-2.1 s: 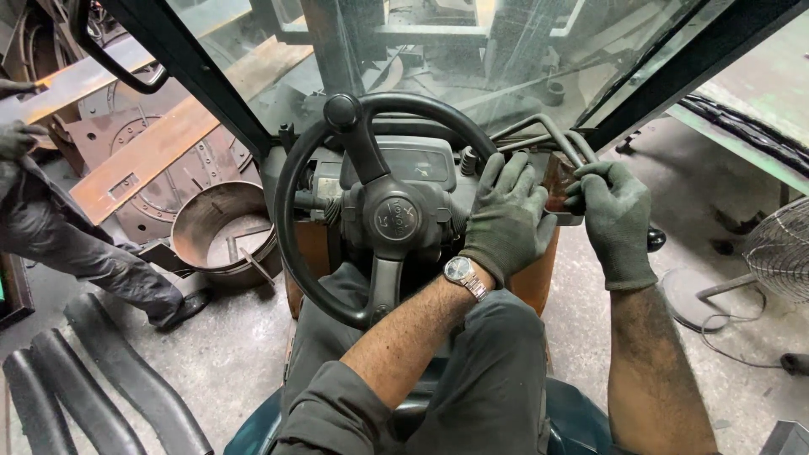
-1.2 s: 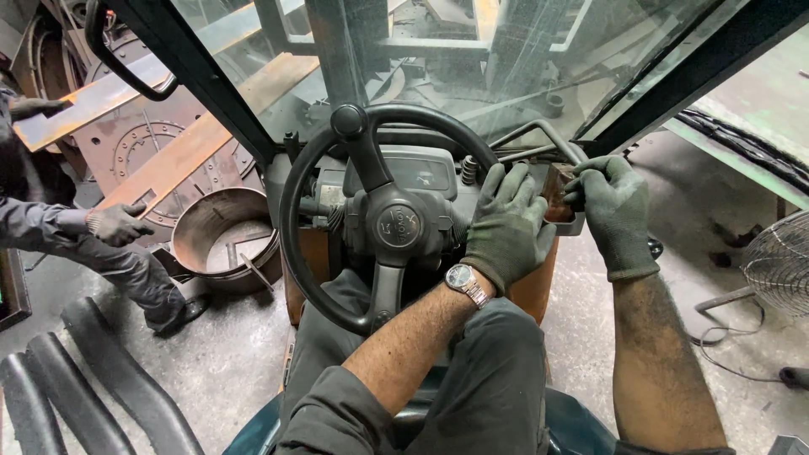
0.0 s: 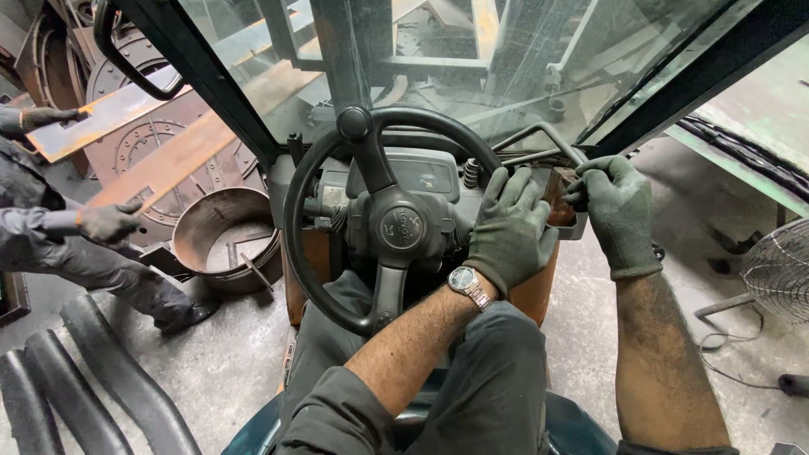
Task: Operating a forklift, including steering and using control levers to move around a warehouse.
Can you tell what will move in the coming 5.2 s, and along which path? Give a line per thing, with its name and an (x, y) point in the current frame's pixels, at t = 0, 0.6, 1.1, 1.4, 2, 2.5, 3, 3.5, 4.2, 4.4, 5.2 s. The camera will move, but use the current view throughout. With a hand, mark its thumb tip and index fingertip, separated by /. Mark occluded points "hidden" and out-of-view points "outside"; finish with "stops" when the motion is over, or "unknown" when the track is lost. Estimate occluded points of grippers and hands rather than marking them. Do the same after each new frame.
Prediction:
shorter hydraulic lever with black knob: (568, 150) (566, 152) (567, 152) (564, 159) (566, 195) stops
longer hydraulic lever with button knob: (582, 155) (582, 155) (582, 155) (582, 155) (599, 160) (599, 145) (592, 154) (583, 182) (583, 179) stops
left hand: (555, 230)/(539, 210) (555, 231)/(539, 210) (554, 231)/(541, 208) (554, 230)/(540, 208) (556, 232)/(541, 212) (554, 233)/(540, 212) (554, 230)/(541, 212) (556, 233)/(545, 215) (391, 282)/(374, 258) (339, 262)/(297, 233) (317, 242)/(293, 222)
right hand: (594, 171)/(581, 170) (593, 176)/(582, 175) (592, 176)/(582, 175) (590, 186)/(580, 187) (675, 172)/(658, 178) (669, 144)/(660, 152) (665, 156)/(646, 166) (603, 214)/(604, 228) (622, 221)/(613, 232) (612, 222)/(608, 234) (631, 213)/(615, 218)

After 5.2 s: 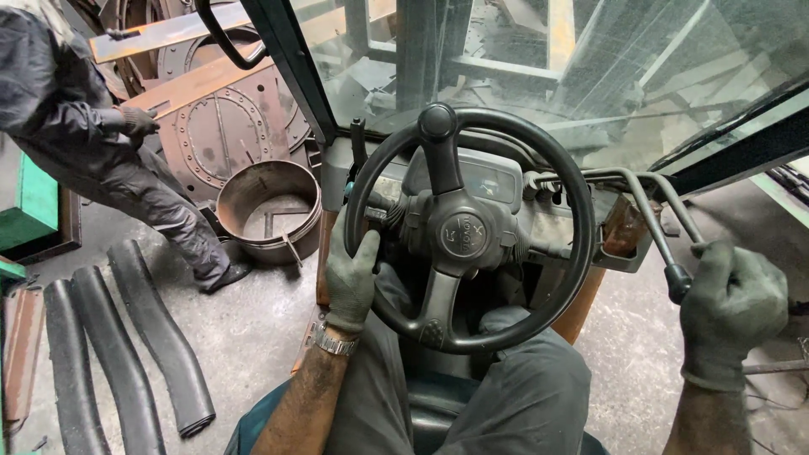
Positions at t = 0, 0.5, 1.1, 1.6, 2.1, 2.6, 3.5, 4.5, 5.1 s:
shorter hydraulic lever with black knob: (650, 219) (650, 219) (650, 219) (650, 219) (650, 219) (654, 197) stops
longer hydraulic lever with button knob: (681, 212) (676, 219) (676, 217) (674, 216) (675, 216) (676, 200) (674, 206) (672, 202) (670, 200)
left hand: (373, 233)/(350, 208) (374, 235)/(354, 209) (374, 235)/(352, 208) (373, 234)/(352, 210) (374, 236)/(354, 212) (374, 237)/(356, 214) (374, 237)/(359, 219) (373, 231)/(355, 189) (372, 236)/(370, 208)
right hand: (725, 260)/(701, 262) (718, 270)/(699, 279) (693, 272)/(681, 276) (705, 277)/(686, 281) (706, 272)/(687, 282) (721, 235)/(705, 252) (730, 221)/(711, 232) (738, 207)/(715, 226) (734, 208)/(711, 225)

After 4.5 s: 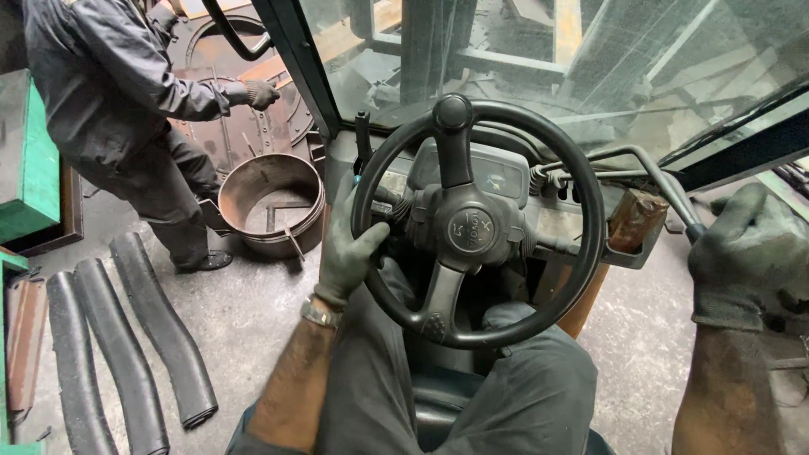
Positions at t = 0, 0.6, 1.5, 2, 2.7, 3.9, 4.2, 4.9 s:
left hand: (380, 227)/(362, 185) (379, 232)/(377, 204) stops

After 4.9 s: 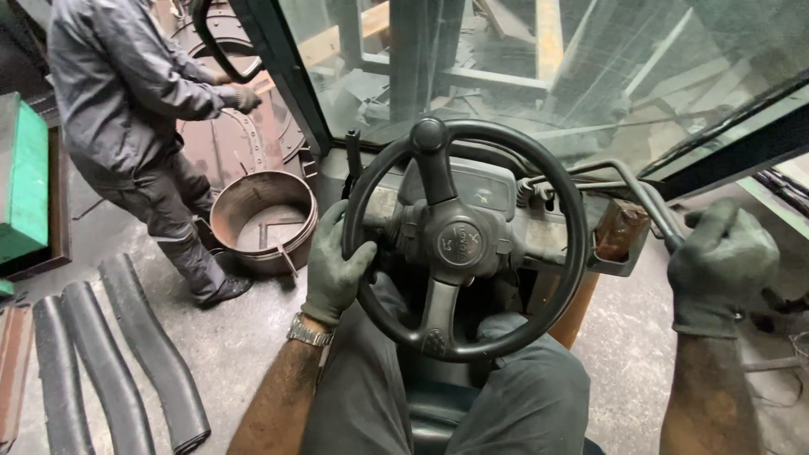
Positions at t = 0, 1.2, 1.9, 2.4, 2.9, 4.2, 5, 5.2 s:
shorter hydraulic lever with black knob: (646, 205) (646, 206) (646, 206) (648, 206) (647, 204) (648, 189) stops
longer hydraulic lever with button knob: (662, 209) (664, 211) (664, 212) (664, 210) (662, 208) (623, 192) stops
right hand: (721, 216)/(696, 236) (721, 221)/(693, 237) (722, 221)/(696, 237) (723, 211)/(695, 230) (725, 212)/(693, 230) (724, 176)/(692, 201) (726, 177)/(694, 203) (730, 182)/(696, 205)

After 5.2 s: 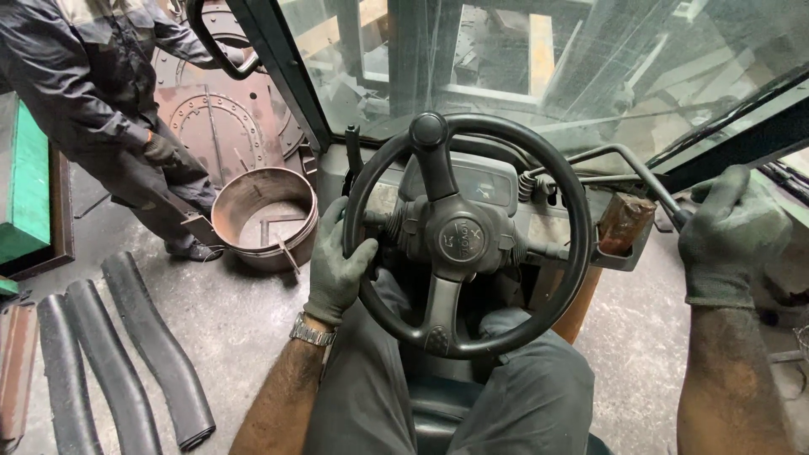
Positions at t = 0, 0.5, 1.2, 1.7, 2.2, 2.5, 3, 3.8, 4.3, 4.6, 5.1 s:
black steering wheel with spinner knob: (461, 239) (460, 239) (426, 237) (455, 239) (472, 302) (458, 260) (464, 255) (473, 255) (474, 247) (473, 245) (467, 245)
shorter hydraulic lever with black knob: (652, 181) (651, 183) (664, 232) (600, 231) (695, 329) (658, 255) (643, 236) (646, 230) (645, 220) (648, 218) (640, 210)
left hand: (374, 246)/(367, 217) (373, 243)/(364, 215) (415, 259)/(414, 228) (719, 429)/(731, 407) (507, 206)/(498, 196) (404, 197)/(385, 185) (399, 193)/(369, 169) (476, 152)/(447, 135) (635, 260)/(616, 225) (598, 372)/(590, 330) (397, 230)/(377, 209)
right hand: (734, 175)/(699, 199) (733, 186)/(700, 204) (681, 302)/(661, 302) (613, 277)/(615, 265) (717, 376)/(700, 355) (689, 310)/(671, 289) (672, 299)/(653, 284) (679, 277)/(657, 268) (681, 267)/(656, 260) (684, 265)/(660, 254) (673, 252)/(651, 242)

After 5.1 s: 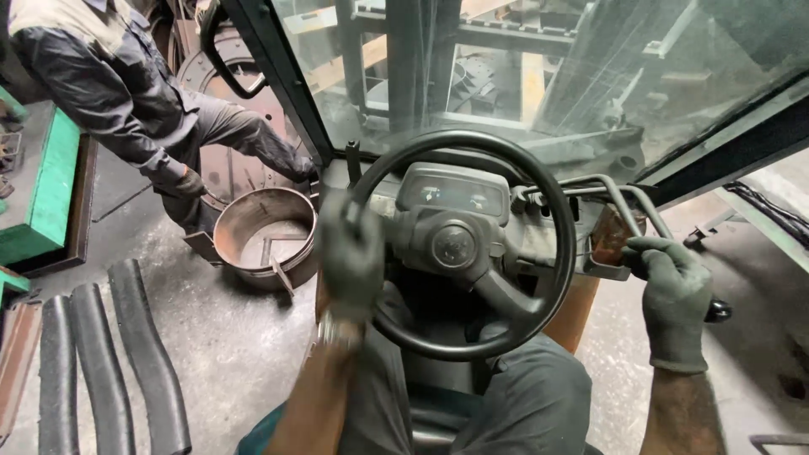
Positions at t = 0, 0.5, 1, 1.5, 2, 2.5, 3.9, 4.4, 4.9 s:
black steering wheel with spinner knob: (453, 246) (461, 243) (466, 240) (471, 241) (467, 236) (472, 236) stops
shorter hydraulic lever with black knob: (626, 214) (629, 207) (632, 201) (643, 204) (627, 207) (629, 214) (629, 224) stops
black parking brake lever: (354, 164) (354, 164) (354, 164) (354, 164) (354, 164) (354, 164) (353, 171) (345, 235) (349, 226)
left hand: (369, 211)/(350, 189) (599, 281)/(588, 273) (600, 288)/(581, 286) (597, 330)/(573, 317) (482, 332)/(471, 324) (404, 215)/(383, 186) (356, 146)/(358, 158) (338, 231)/(348, 234) (366, 315)/(363, 299)
right hand: (656, 252)/(634, 242) (662, 244)/(640, 235) (663, 237)/(643, 229) (676, 241)/(655, 232) (655, 244)/(636, 237) (657, 262)/(641, 246) unknown

